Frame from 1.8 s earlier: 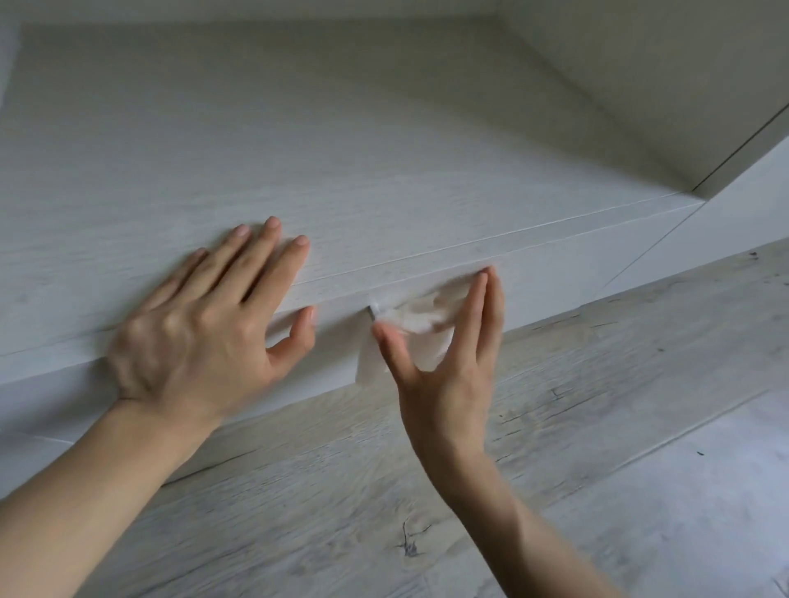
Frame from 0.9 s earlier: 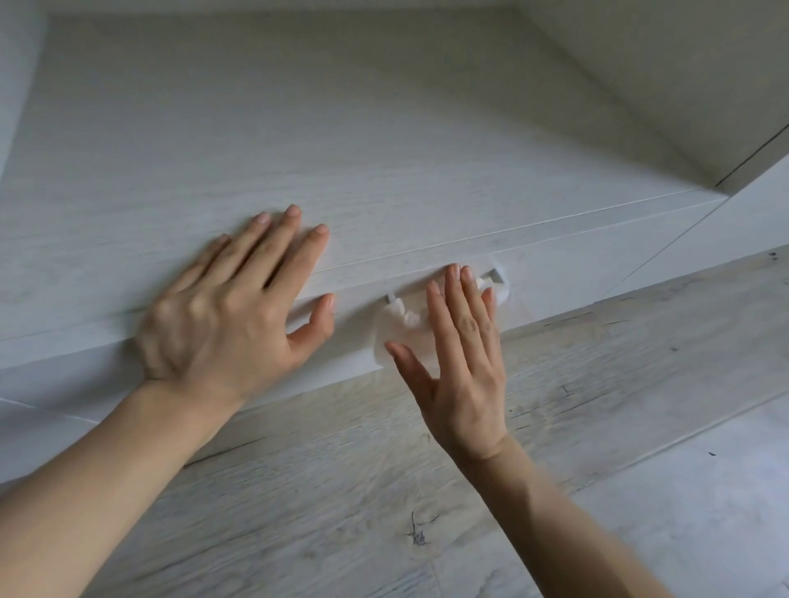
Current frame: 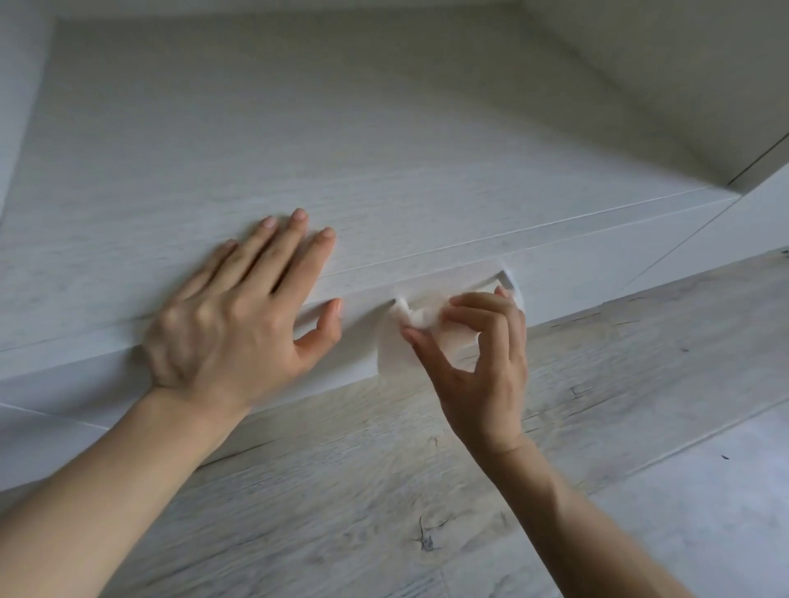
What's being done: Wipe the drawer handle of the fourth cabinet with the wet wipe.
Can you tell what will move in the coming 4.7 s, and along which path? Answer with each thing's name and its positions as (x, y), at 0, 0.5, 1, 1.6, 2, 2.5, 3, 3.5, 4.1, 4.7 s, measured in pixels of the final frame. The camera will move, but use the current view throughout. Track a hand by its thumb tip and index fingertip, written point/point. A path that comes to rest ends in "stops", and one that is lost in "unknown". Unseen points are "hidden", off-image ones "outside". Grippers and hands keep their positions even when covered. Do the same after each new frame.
right hand: (409, 319)/(449, 310) (407, 301)/(431, 320) (427, 317)/(442, 300) (416, 306)/(448, 306) (407, 303)/(440, 314) (404, 305)/(436, 312) (410, 306)/(455, 291) (434, 347)/(462, 310) (407, 308)/(449, 299) (402, 321)/(442, 297)

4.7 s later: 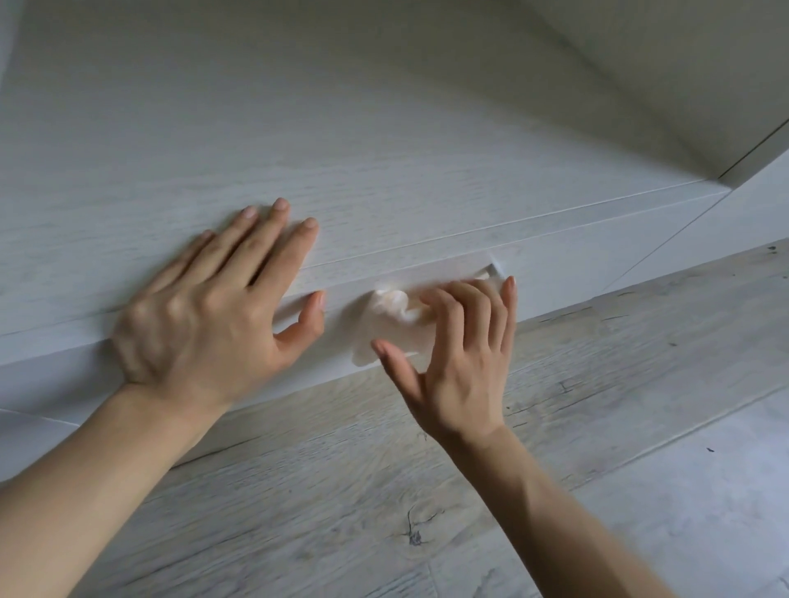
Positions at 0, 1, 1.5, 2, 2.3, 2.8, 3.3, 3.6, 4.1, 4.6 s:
white wet wipe: (411, 323) (412, 316) (409, 316) (425, 323) (437, 306) (442, 304) (444, 306) (439, 307) (629, 223) (463, 283)
right hand: (387, 316)/(430, 292) (393, 300)/(411, 289) (398, 307)/(421, 296) (401, 334)/(427, 291) (399, 309)/(417, 302) (378, 307)/(403, 309) (399, 317)/(429, 305) (447, 301)/(449, 292) (666, 243)/(658, 244) (437, 292)/(434, 278)

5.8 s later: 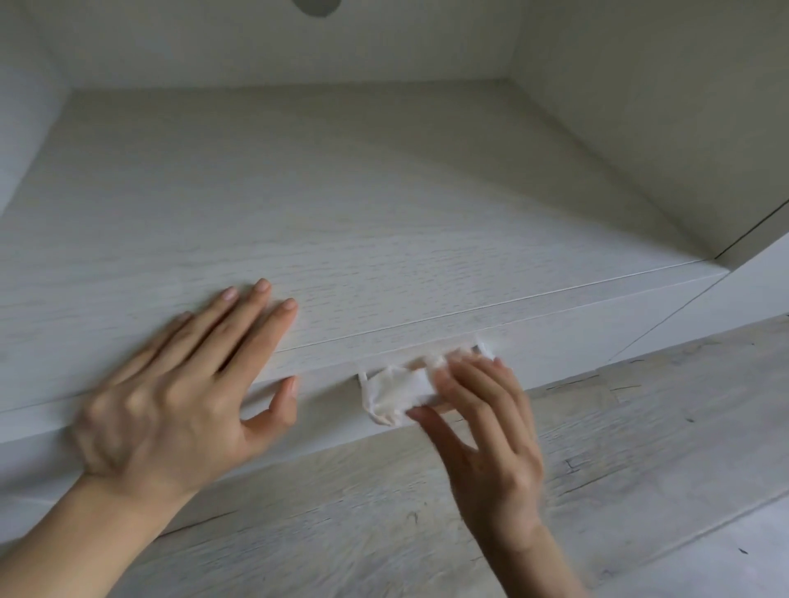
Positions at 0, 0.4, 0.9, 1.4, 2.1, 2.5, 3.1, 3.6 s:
right hand: (412, 397)/(429, 367) (378, 414)/(423, 372) (392, 391)/(434, 379) (358, 378)/(410, 379) (369, 401)/(411, 385) (376, 384)/(394, 383) (354, 366)/(390, 396) (383, 399)/(405, 377)

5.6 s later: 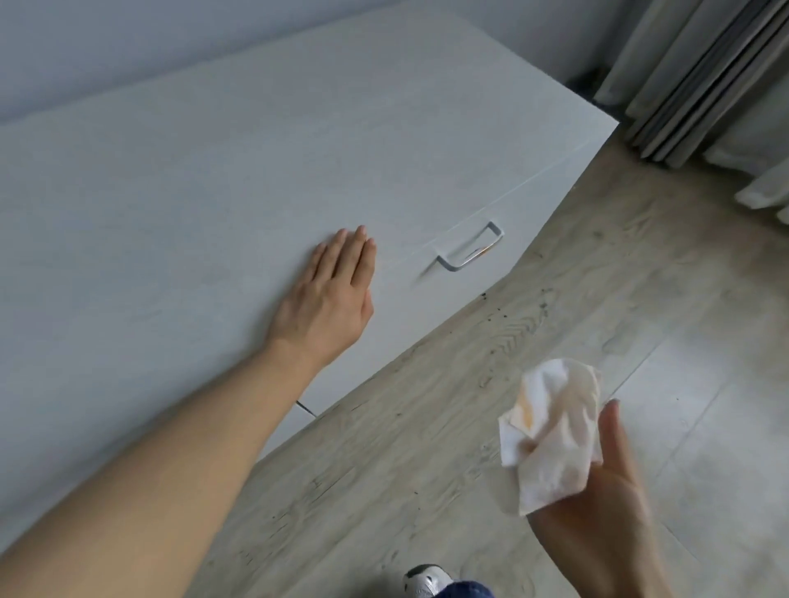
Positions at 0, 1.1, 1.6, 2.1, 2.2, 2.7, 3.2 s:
white wet wipe: (555, 432) hidden hidden (477, 251) (474, 253) (473, 252) (468, 251)

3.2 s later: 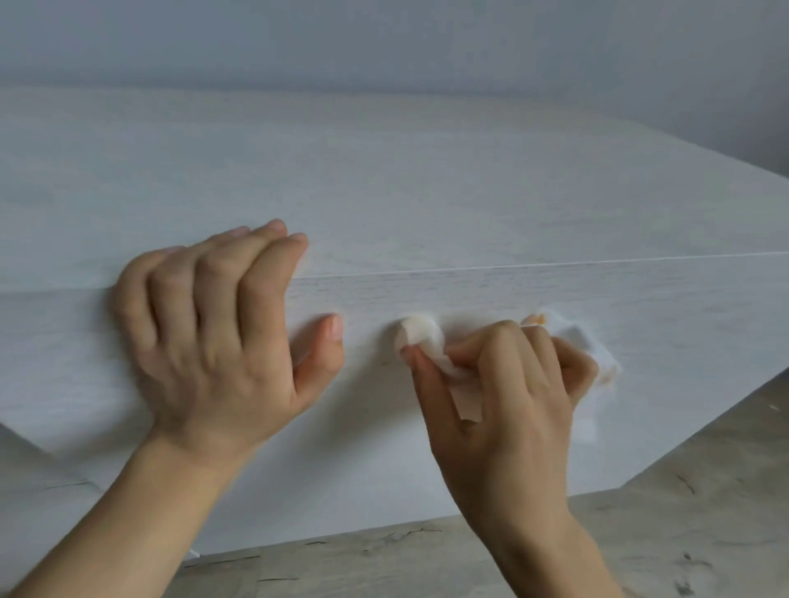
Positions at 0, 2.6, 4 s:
white wet wipe: (493, 358) (468, 364) (454, 369)
left hand: (325, 298)/(285, 232) (342, 297)/(300, 220) (324, 293)/(303, 226)
right hand: (421, 341)/(455, 366) (464, 347)/(593, 308) (437, 346)/(581, 302)

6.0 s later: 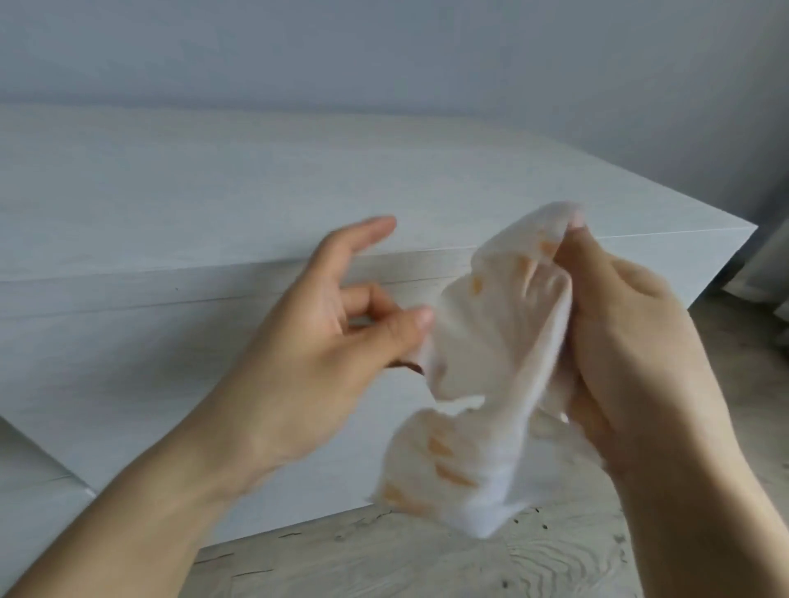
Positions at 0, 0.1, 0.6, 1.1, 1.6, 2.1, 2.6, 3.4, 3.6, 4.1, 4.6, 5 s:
white wet wipe: (493, 376) (502, 403) (445, 372) (469, 374) (421, 353) (401, 332) (404, 352) (412, 337) (416, 334) (428, 338) (436, 342) (433, 351)
left hand: (468, 323)/(406, 203) (413, 273)/(377, 179) (329, 222)/(381, 229) (431, 344)/(424, 316) (344, 309)/(359, 307) (287, 249)/(293, 200) (285, 259)/(259, 223) (287, 262)/(260, 222) (283, 265)/(256, 224) stops
right hand: (589, 139)/(549, 259) (542, 246)/(527, 296) (518, 368)/(510, 359) (487, 284)/(500, 303) (463, 336)/(525, 315) (422, 313)/(505, 281) (416, 355)/(436, 317) (375, 314)/(485, 286) (373, 312)/(493, 283) (371, 324)/(495, 288) (403, 331)/(473, 289) (454, 329)/(486, 299)

